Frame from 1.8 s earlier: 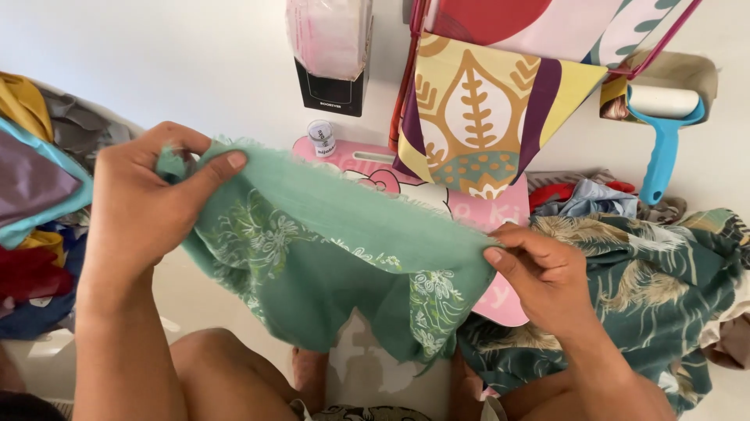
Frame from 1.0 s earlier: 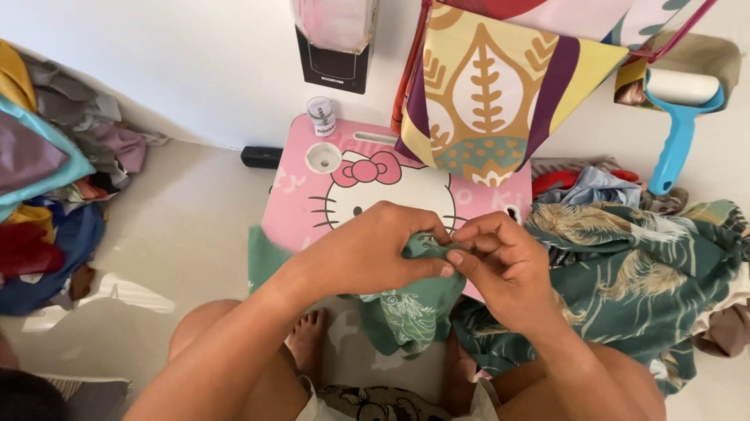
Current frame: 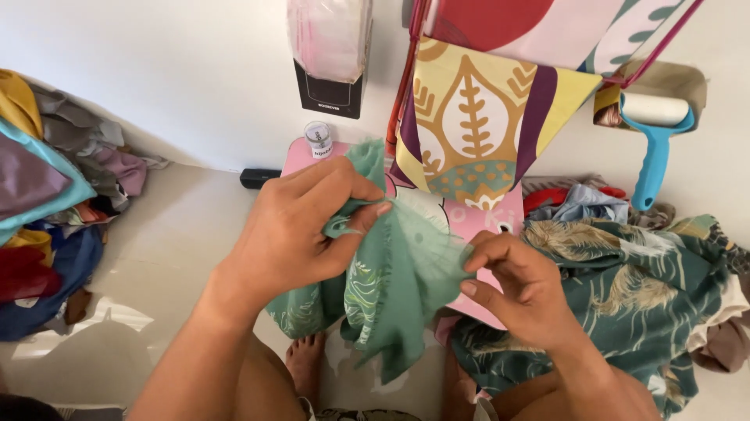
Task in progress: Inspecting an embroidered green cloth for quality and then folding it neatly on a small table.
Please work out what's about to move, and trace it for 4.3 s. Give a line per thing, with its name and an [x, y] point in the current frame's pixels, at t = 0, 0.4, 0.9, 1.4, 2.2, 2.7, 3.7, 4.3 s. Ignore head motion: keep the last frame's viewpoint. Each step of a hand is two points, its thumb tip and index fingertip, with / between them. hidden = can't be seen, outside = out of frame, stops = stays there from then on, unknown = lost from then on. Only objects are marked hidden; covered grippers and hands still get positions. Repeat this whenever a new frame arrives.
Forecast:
green embroidered cloth: [381, 271] [370, 269] [373, 290] [383, 317] [380, 307] [382, 309] [366, 296] [376, 288]
left hand: [372, 199]/[366, 206] [368, 186]/[363, 190] [393, 212]/[384, 213] [434, 248]/[427, 248] [424, 240]/[417, 242] [428, 244]/[419, 246] [403, 226]/[392, 228] [403, 222]/[391, 226]
right hand: [460, 284]/[466, 274] [422, 284]/[413, 275] [430, 261]/[427, 265] [411, 273]/[418, 257] [415, 270]/[417, 263] [417, 272]/[410, 259] [398, 277]/[406, 277] [427, 265]/[442, 275]

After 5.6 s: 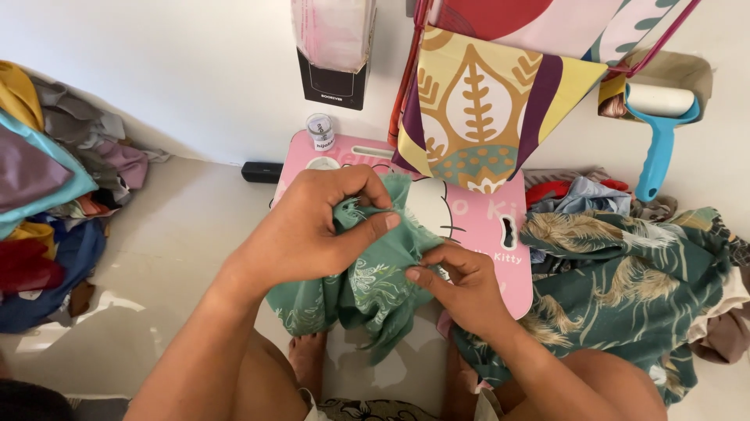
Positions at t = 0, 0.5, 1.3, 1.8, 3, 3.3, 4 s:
green embroidered cloth: [373, 275] [375, 295] [385, 302] [376, 276] [345, 250] [343, 246] [326, 239]
left hand: [391, 217]/[383, 219] [416, 235]/[407, 237] [433, 243]/[426, 245] [402, 216]/[384, 220] [320, 168]/[299, 176] [318, 156]/[298, 164] [233, 145]/[214, 159]
right hand: [412, 272]/[417, 273] [404, 272]/[414, 268] [429, 260]/[434, 263] [423, 267]/[419, 266] [415, 274]/[424, 275] [419, 271]/[409, 255] [400, 281]/[404, 272]

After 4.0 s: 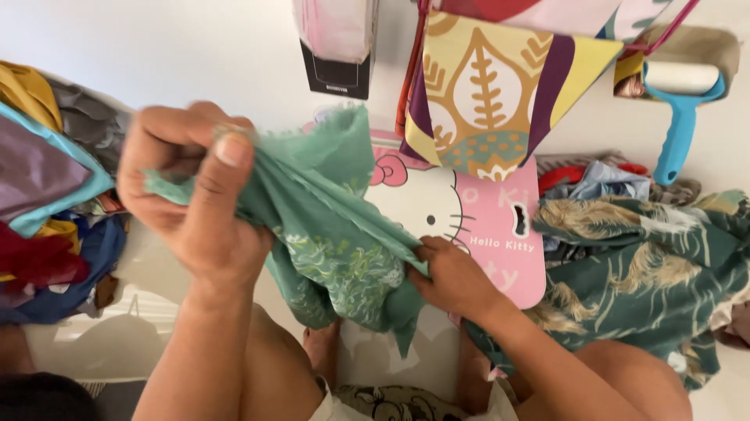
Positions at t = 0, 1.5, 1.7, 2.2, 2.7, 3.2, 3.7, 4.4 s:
green embroidered cloth: [334, 228] [324, 219] [326, 218] [341, 226] [359, 219] stops
left hand: [235, 137]/[218, 151] [98, 85]/[108, 112] [100, 86]/[97, 107] [139, 84]/[138, 109] [168, 72]/[169, 102] [182, 72]/[184, 103] [189, 74]/[188, 101] [200, 76]/[196, 104]
right hand: [410, 269]/[414, 260] [497, 237]/[501, 232] [503, 238]/[510, 236] [507, 238]/[502, 229] [516, 241]/[527, 243] [516, 243]/[524, 242] [512, 242]/[512, 232] [505, 257]/[509, 252]

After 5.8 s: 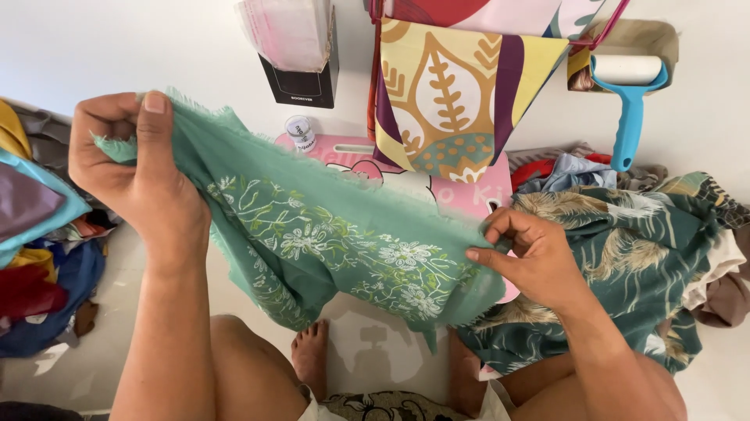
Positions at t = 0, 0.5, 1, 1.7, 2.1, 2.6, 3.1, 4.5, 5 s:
green embroidered cloth: [328, 232] [325, 232] [325, 231] [402, 270] [397, 259] [395, 257] [392, 248] [372, 262] [366, 271]
left hand: [150, 97]/[150, 122] [139, 98]/[136, 121] [147, 105]/[145, 124] [419, 234]/[409, 189] [404, 206]/[410, 204] [408, 214]/[407, 208] [401, 197]/[400, 198] [379, 209]/[390, 202] [394, 214]/[400, 213]
right hand: [469, 254]/[493, 249] [475, 242]/[500, 242] [484, 224]/[490, 207] [431, 216]/[435, 202] [428, 227]/[434, 208] [435, 217]/[443, 201] [434, 222]/[448, 205] [424, 230]/[425, 226] [419, 222]/[419, 196]

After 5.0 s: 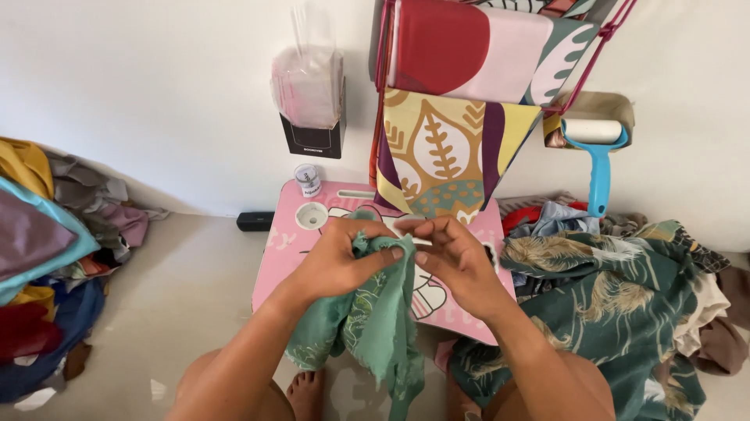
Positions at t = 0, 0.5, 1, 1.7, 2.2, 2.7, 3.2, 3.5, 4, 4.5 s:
green embroidered cloth: [369, 304] [365, 301] [371, 285] [387, 285] [396, 307] [425, 328] [413, 321] [403, 310] [395, 312] [403, 298]
left hand: [395, 251]/[401, 250] [389, 233]/[390, 231] [385, 214]/[385, 213] [380, 222]/[385, 222] [406, 259]/[408, 263] [414, 236]/[429, 249] [405, 197]/[435, 208] [392, 183]/[424, 189] [382, 187]/[419, 194] [403, 208]/[401, 194]
right hand: [417, 260]/[417, 237] [420, 266]/[425, 254] [427, 253]/[434, 245] [464, 244]/[472, 231] [468, 265]/[471, 243] [512, 248]/[508, 236] [431, 286]/[410, 248] [431, 267]/[414, 263] [406, 279]/[392, 273] [433, 258]/[419, 260]

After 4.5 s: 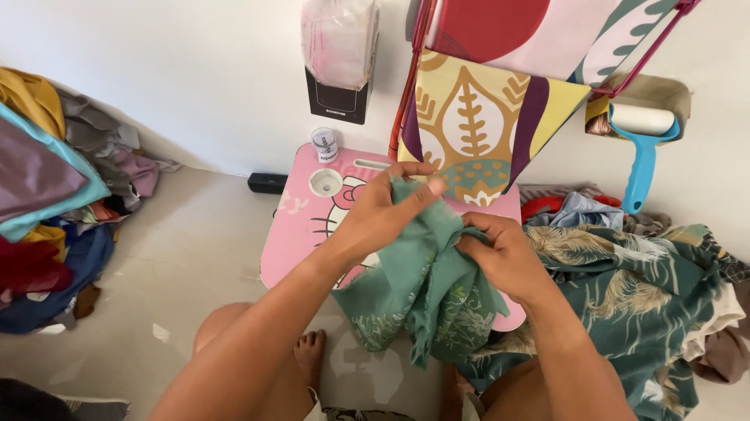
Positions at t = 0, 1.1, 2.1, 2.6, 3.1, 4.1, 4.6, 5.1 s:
green embroidered cloth: [422, 278] [401, 313] [434, 318] [413, 316] [418, 306] [425, 309] [434, 320] [430, 319]
left hand: [435, 184]/[432, 169] [176, 109]/[162, 118] [315, 219]/[327, 206] [334, 165]/[330, 152] [459, 242]/[461, 212] [447, 256]/[450, 246] [441, 267]/[475, 234] [441, 268]/[445, 224]
right hand: [456, 241]/[442, 241] [686, 224]/[683, 214] [597, 233]/[587, 225] [585, 274]/[571, 265] [491, 267]/[474, 259] [465, 256]/[467, 243] [464, 259]/[463, 249] [460, 256]/[462, 249]

